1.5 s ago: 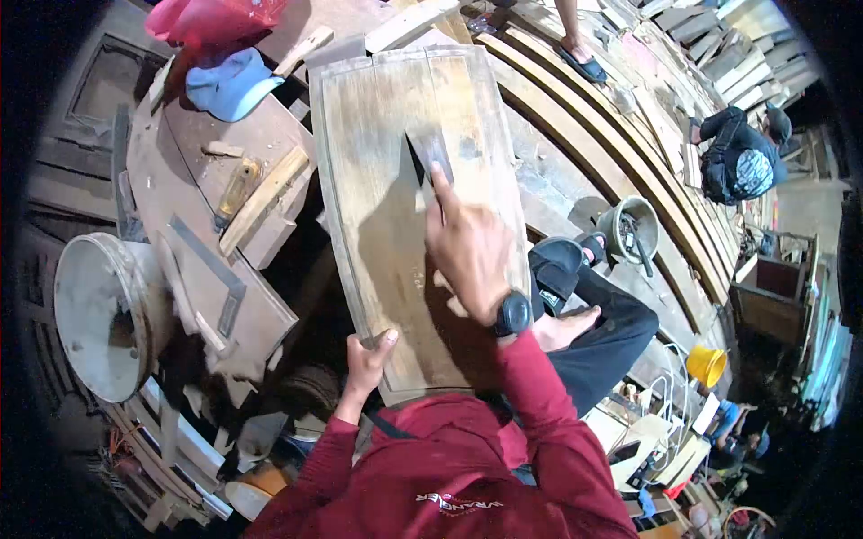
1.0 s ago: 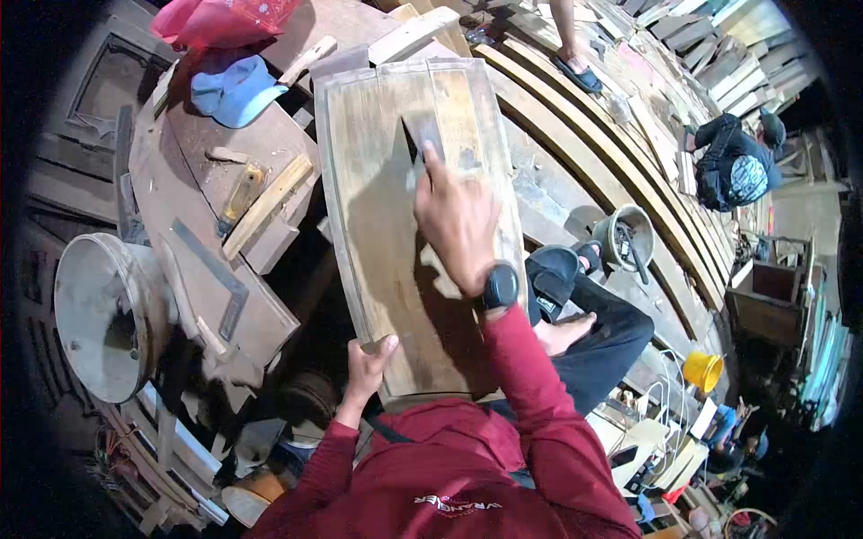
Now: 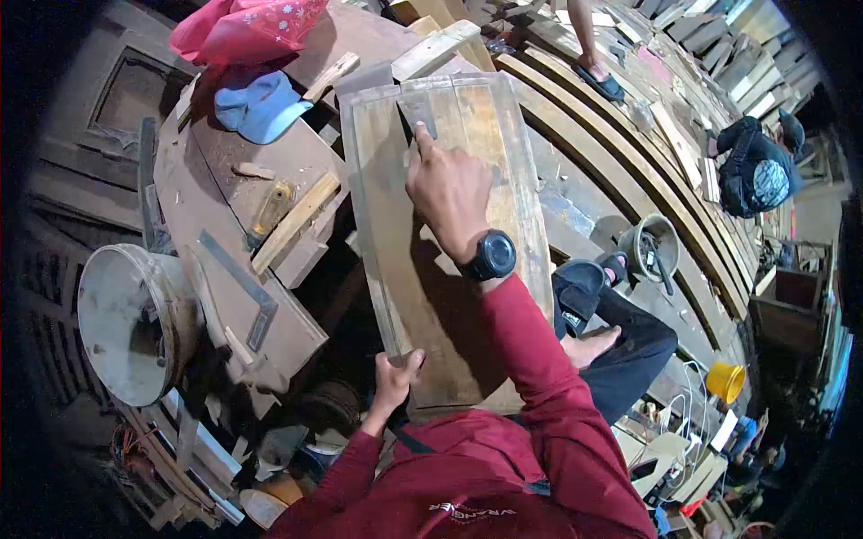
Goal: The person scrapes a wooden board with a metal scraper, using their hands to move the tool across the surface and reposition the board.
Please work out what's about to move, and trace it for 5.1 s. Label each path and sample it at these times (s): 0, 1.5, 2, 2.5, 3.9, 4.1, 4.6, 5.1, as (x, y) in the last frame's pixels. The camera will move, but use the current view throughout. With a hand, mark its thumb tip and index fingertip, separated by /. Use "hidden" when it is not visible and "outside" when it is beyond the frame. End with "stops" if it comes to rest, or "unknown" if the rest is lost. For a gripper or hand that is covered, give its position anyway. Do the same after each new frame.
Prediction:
metal scraper: (418, 119) (407, 124) (407, 131) (404, 159) (388, 207) (378, 176) (378, 198) (376, 203)
left hand: (419, 353)/(420, 360) (418, 353)/(419, 357) (419, 353)/(423, 357) (419, 352)/(419, 355) (414, 357)/(418, 353) (420, 359)/(418, 355) (419, 356)/(420, 351) (401, 364)/(396, 367)
right hand: (421, 156)/(422, 124) (411, 162)/(412, 131) (415, 170)/(411, 140) (412, 207)/(410, 165) (398, 263)/(394, 216) (390, 230)/(387, 177) (387, 249)/(384, 202) (385, 262)/(389, 210)

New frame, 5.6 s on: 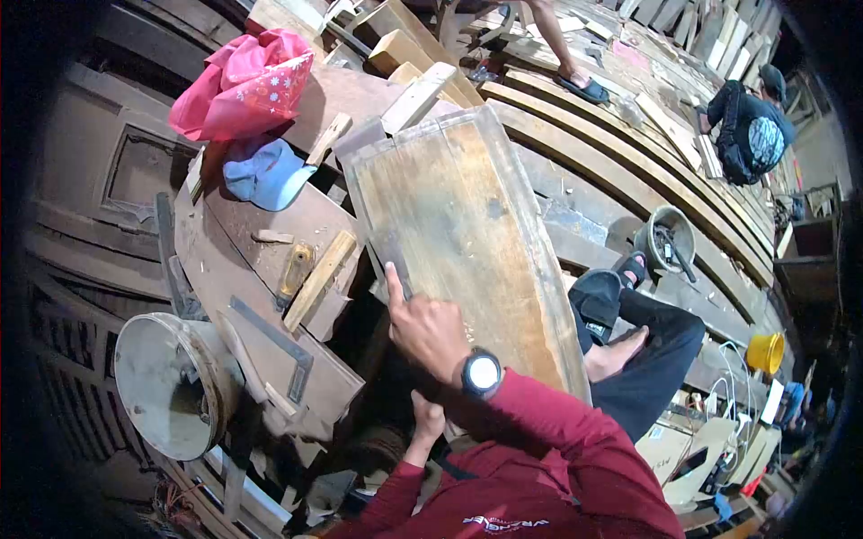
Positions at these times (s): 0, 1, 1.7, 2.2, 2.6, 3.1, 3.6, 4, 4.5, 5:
metal scraper: (390, 261) (386, 266) (372, 231) (379, 245) (382, 254) (384, 229) (381, 243) (357, 185) stops
left hand: (439, 397)/(424, 386) (442, 402)/(440, 401) (448, 393)/(442, 395) (449, 393)/(445, 396) (449, 392)/(443, 397) (452, 389)/(449, 391) (450, 390)/(447, 392) (452, 389)/(450, 390) stops
right hand: (402, 315)/(396, 262) (407, 322)/(393, 272) (389, 275)/(379, 229) (397, 288)/(384, 239) (404, 296)/(387, 251) (406, 283)/(394, 239) (405, 286)/(385, 241) (370, 226)/(362, 185) stops

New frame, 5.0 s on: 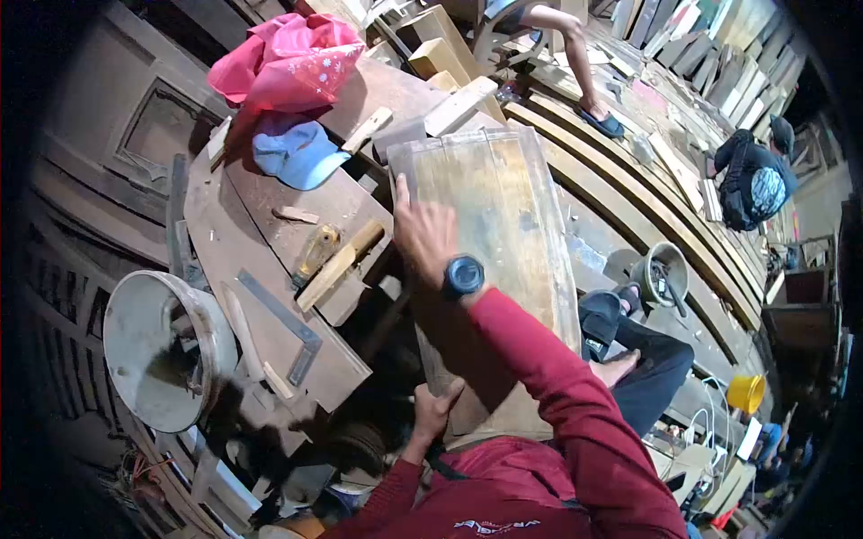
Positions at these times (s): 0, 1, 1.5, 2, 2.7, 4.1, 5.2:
metal scraper: (402, 174) (417, 237) (419, 245) (419, 248) (400, 176) (563, 324) (517, 353)
rectangular wooden board: (485, 271) (490, 276) (488, 282) (489, 280) (490, 279) (487, 286) (501, 303)
right hand: (410, 212)/(406, 176) (427, 290)/(423, 241) (437, 289)/(425, 247) (435, 298)/(421, 252) (407, 215)/(403, 179) (572, 363)/(573, 335) (514, 396)/(521, 358)

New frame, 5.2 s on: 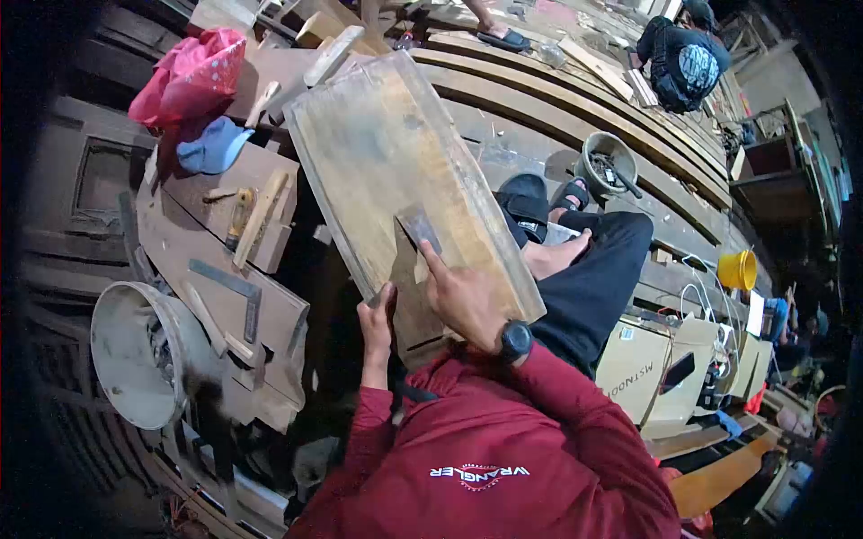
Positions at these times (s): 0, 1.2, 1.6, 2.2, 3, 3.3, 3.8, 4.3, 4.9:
metal scraper: (422, 236) (470, 266) (443, 244) (409, 221) (429, 254) (428, 236) (447, 260) stops
rectangular wooden board: (402, 199) (428, 202) (428, 204) (423, 207) (403, 197) (406, 192) (407, 196) (408, 193) (410, 203)
right hand: (436, 282)/(429, 240) (483, 313)/(480, 273) (456, 290)/(449, 254) (427, 269)/(421, 225) (447, 292)/(440, 262) (447, 274)/(438, 246) (465, 298)/(456, 271) stops

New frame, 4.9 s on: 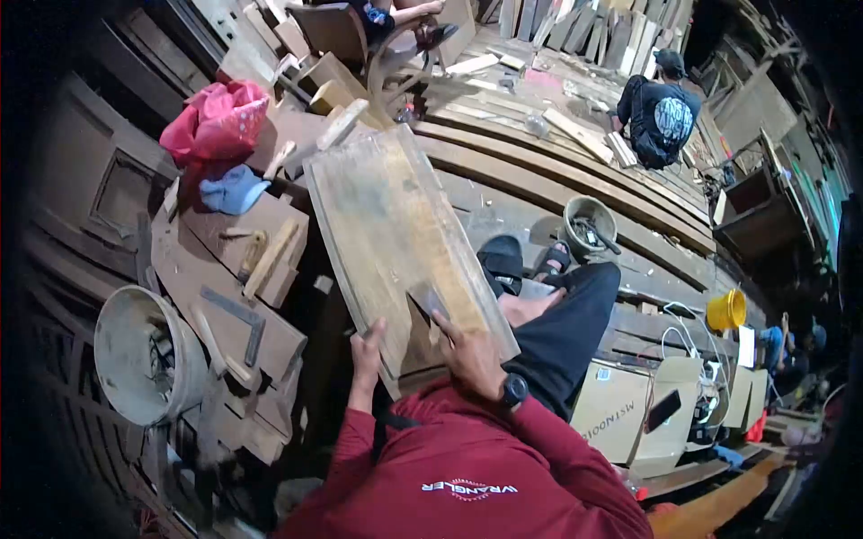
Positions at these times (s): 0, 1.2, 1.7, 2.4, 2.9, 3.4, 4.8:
left hand: (384, 326)/(387, 322) (377, 325)/(381, 328) (378, 326)/(377, 329) (339, 326)/(363, 320) (355, 299)/(373, 297) (365, 307)/(384, 309) (336, 348)/(359, 348)

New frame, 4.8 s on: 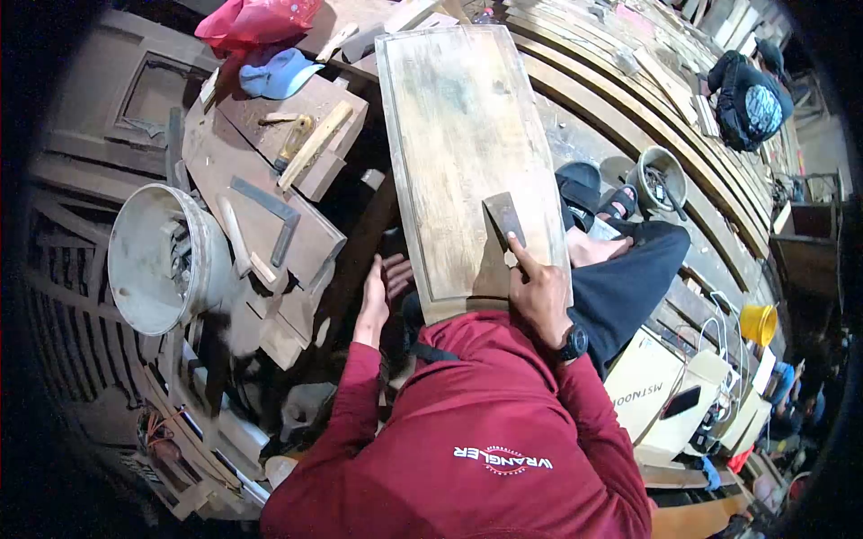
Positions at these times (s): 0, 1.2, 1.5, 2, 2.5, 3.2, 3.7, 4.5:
metal scraper: (506, 224) (634, 233) (607, 233) (536, 246) (466, 214) (494, 207) (493, 183) (501, 235)
rectangular wooden board: (469, 159) (487, 167) (488, 166) (491, 167) (483, 166) (469, 158) (463, 156) (476, 153)
left hand: (376, 253)/(402, 256) (417, 216)/(425, 219) (421, 216)/(431, 221) (424, 219)/(433, 221) (420, 221)/(425, 224) (425, 214)/(425, 218) (418, 213)/(424, 219) (412, 211)/(429, 216)
right hand: (520, 270)/(512, 235) (622, 270)/(628, 269) (602, 269)/(606, 266) (553, 288)/(565, 265) (482, 266)/(477, 223) (506, 246)/(504, 217) (504, 217)/(502, 190) (506, 278)/(509, 243)

